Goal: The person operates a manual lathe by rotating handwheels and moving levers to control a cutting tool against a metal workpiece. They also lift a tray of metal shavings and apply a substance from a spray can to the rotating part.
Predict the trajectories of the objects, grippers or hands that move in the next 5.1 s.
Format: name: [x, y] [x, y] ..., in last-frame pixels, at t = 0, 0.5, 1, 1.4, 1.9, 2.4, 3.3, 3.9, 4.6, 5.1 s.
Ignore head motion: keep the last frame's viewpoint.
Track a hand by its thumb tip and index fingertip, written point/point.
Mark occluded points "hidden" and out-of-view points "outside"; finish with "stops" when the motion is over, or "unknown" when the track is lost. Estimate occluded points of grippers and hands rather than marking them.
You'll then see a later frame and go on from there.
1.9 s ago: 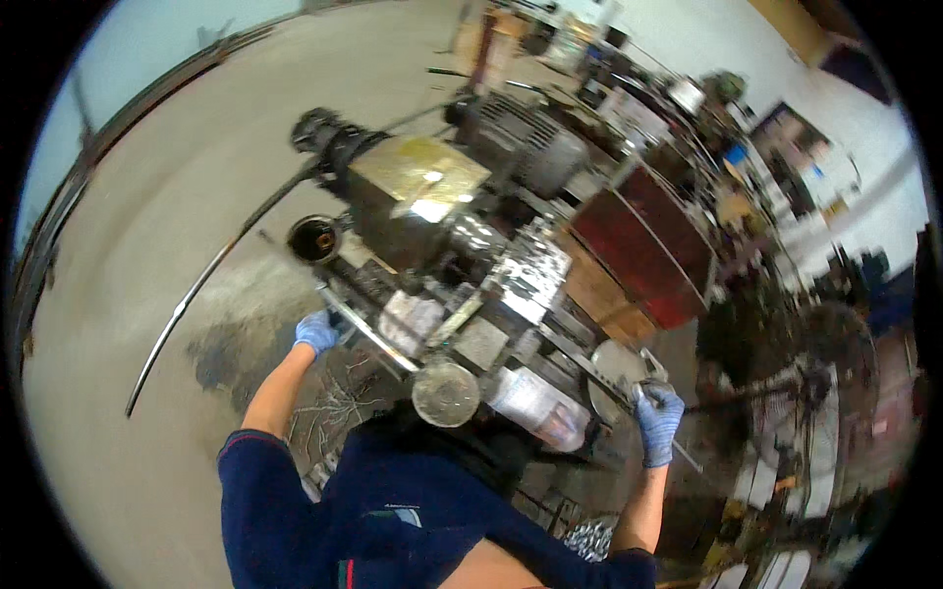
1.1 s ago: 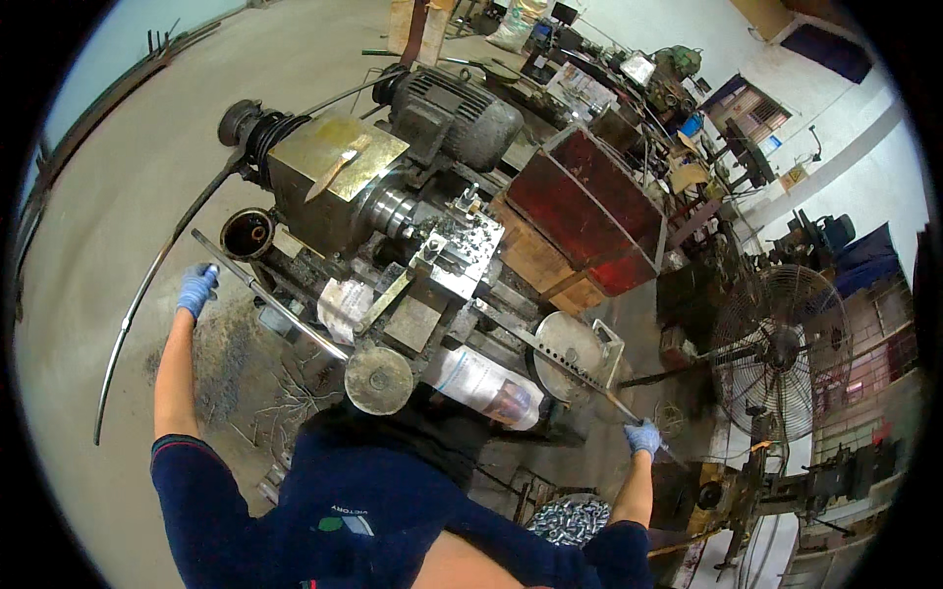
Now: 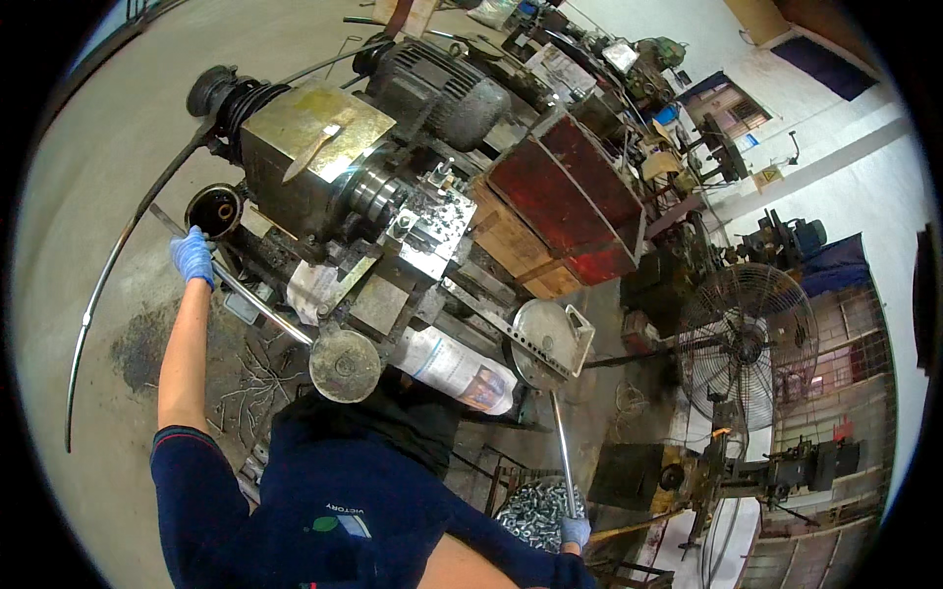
straight steel feed lever: [563, 454] [562, 456] [559, 455] [559, 456] [558, 457] [557, 459] [553, 460] [551, 464] [560, 440] [605, 382]
lathe carriage with tool block: [432, 230] [431, 228] [432, 228] [434, 228] [433, 230] [435, 229] [435, 228] [441, 230] [457, 229] [456, 228]
right hand: [562, 515]/[575, 523] [563, 516]/[571, 522] [558, 518]/[571, 527] [559, 519]/[568, 528] [555, 519]/[568, 529] [554, 518]/[564, 531] [548, 523]/[558, 533] [545, 526]/[554, 536] [553, 452]/[563, 460] [571, 379]/[600, 375]

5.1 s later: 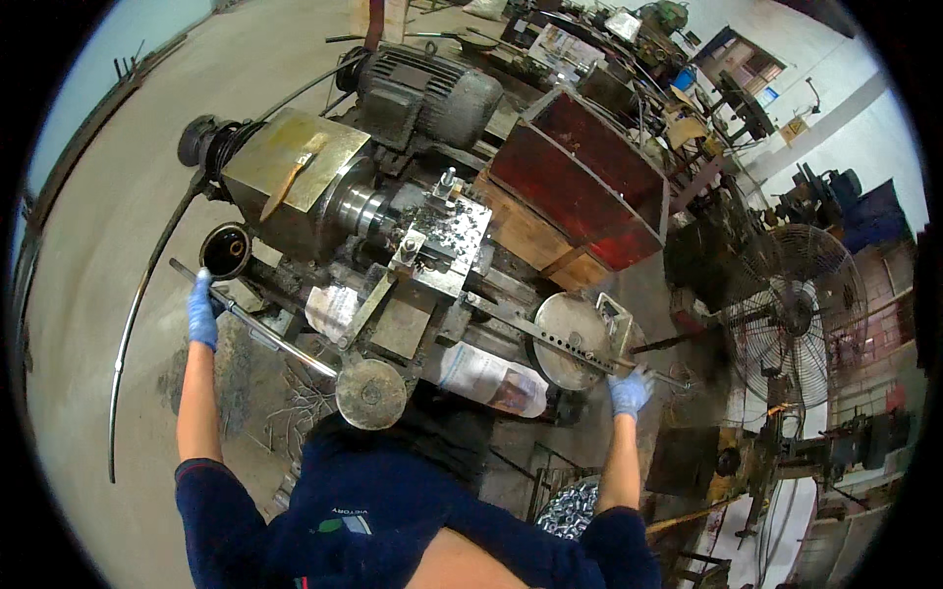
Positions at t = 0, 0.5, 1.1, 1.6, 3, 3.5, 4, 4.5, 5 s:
long curved metal clamping lever: [140, 292] [140, 292] [140, 292] [140, 292] [171, 289] [157, 311] [157, 311] [157, 311] hidden
wooden-handled brush: [293, 177] [293, 177] [293, 177] [293, 177] [293, 177] [293, 177] [383, 236] [302, 176] [276, 170]
left hand: [201, 275]/[209, 281] [278, 320]/[268, 323] [261, 342]/[255, 335] [185, 307]/[183, 299] [169, 347]/[153, 342] [282, 208]/[265, 171] [373, 259]/[373, 242] [293, 203]/[293, 180] [233, 227]/[232, 206]
right hand: [616, 373]/[645, 367] [567, 400]/[574, 398] [390, 292]/[402, 288] [411, 264]/[428, 245] [385, 215]/[424, 217] [526, 260]/[550, 237] [537, 386]/[545, 379] [577, 410]/[586, 407] [604, 499]/[606, 510]

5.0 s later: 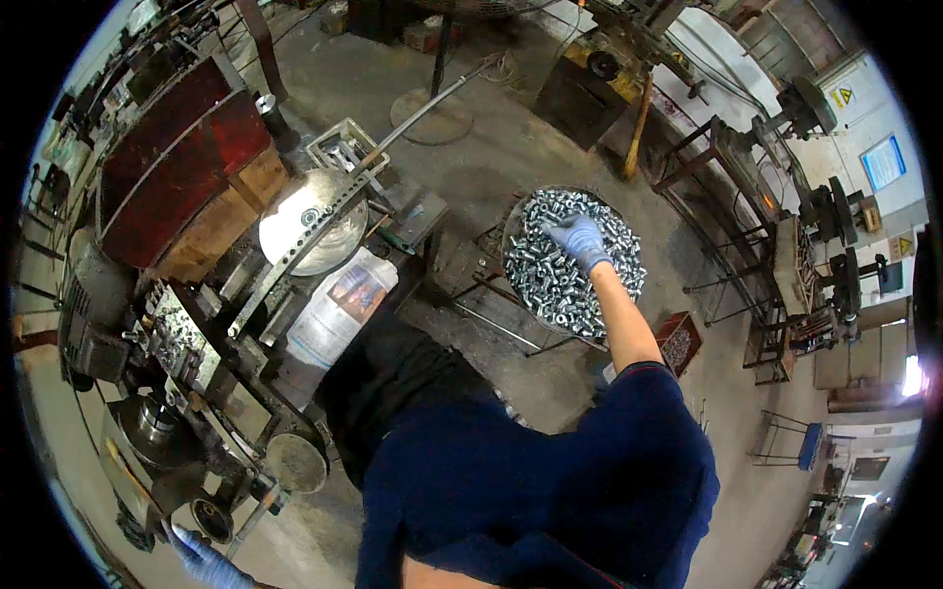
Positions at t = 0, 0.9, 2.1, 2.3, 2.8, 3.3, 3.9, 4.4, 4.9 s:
straight steel feed lever: [435, 103] [435, 103] [435, 103] [435, 103] [435, 103] [427, 112] [459, 98] [512, 166] [519, 170]
wooden-handled brush: [137, 480] [134, 469] [138, 457] stops
small metal fitting: [548, 228] [466, 210] [152, 391] [152, 386] [161, 371] [180, 367] stops
lathe carriage with tool block: [180, 339] [180, 339] [180, 339] [180, 339] [180, 339] [180, 339] [214, 290] [198, 321] [200, 320]
round metal disc with perforated link bar: [314, 221] [314, 221] [314, 221] [314, 221] [314, 221] [314, 221] [353, 180] [355, 178] [363, 172]
left hand: [174, 528]/[164, 521] [185, 524]/[171, 514] outside outside outside [279, 482]/[276, 488] [239, 542]/[245, 539] [220, 530]/[235, 529] [222, 532]/[234, 531]
right hand: [542, 229]/[560, 228] [452, 228]/[452, 226] [144, 428]/[157, 395] [144, 425]/[157, 394] [144, 417]/[155, 388] [292, 215]/[315, 208] [430, 136]/[431, 108] [547, 200]/[568, 191] [577, 216]/[593, 206]

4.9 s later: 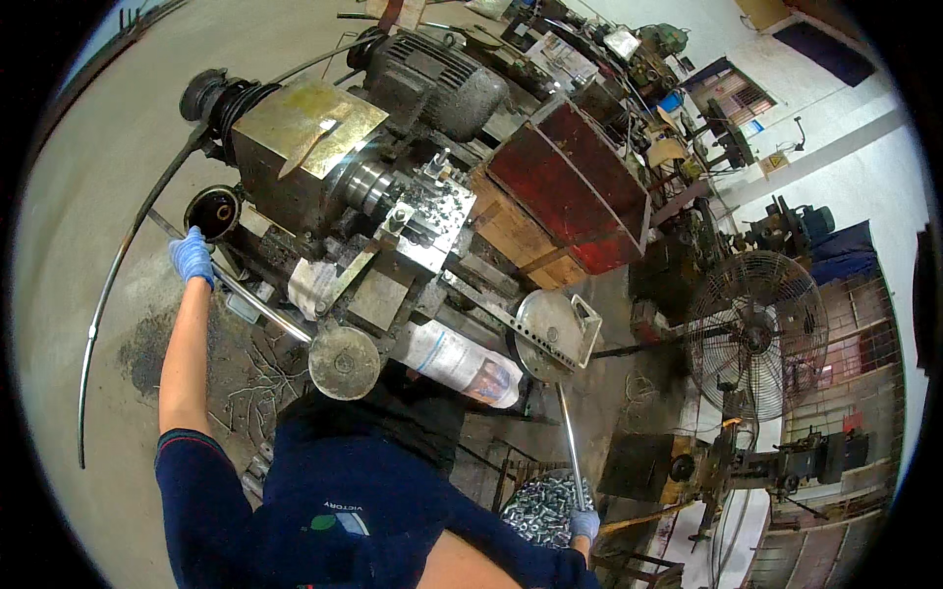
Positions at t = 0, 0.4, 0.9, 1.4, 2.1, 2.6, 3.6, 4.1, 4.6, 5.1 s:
straight steel feed lever: [572, 449] [570, 448] [569, 449] [566, 448] [565, 450] [565, 449] [561, 451] [559, 452] [560, 453] [605, 420]
right hand: [573, 510]/[584, 517] [566, 504]/[584, 507] [568, 508]/[582, 505] [565, 510]/[581, 517] [562, 513]/[575, 523] [560, 514]/[572, 525] [555, 519]/[567, 527] [553, 521]/[564, 529] [552, 510]/[564, 517] [598, 420]/[606, 425]

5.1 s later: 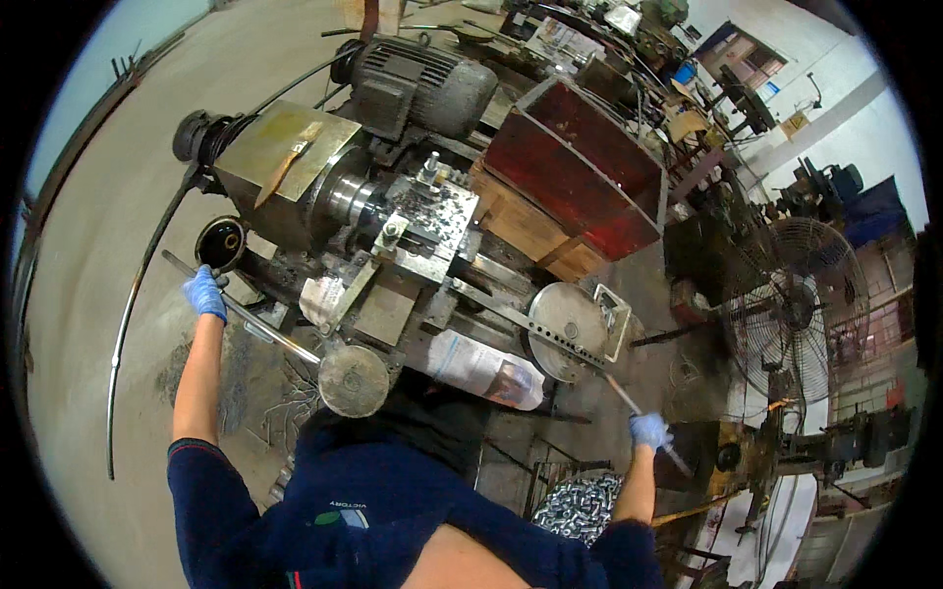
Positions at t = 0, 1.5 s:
straight steel feed lever: [642, 417] [638, 396]
left hand: [205, 263]/[209, 266] [179, 283]/[177, 280]
right hand: [636, 417]/[645, 420] [407, 248]/[431, 228]

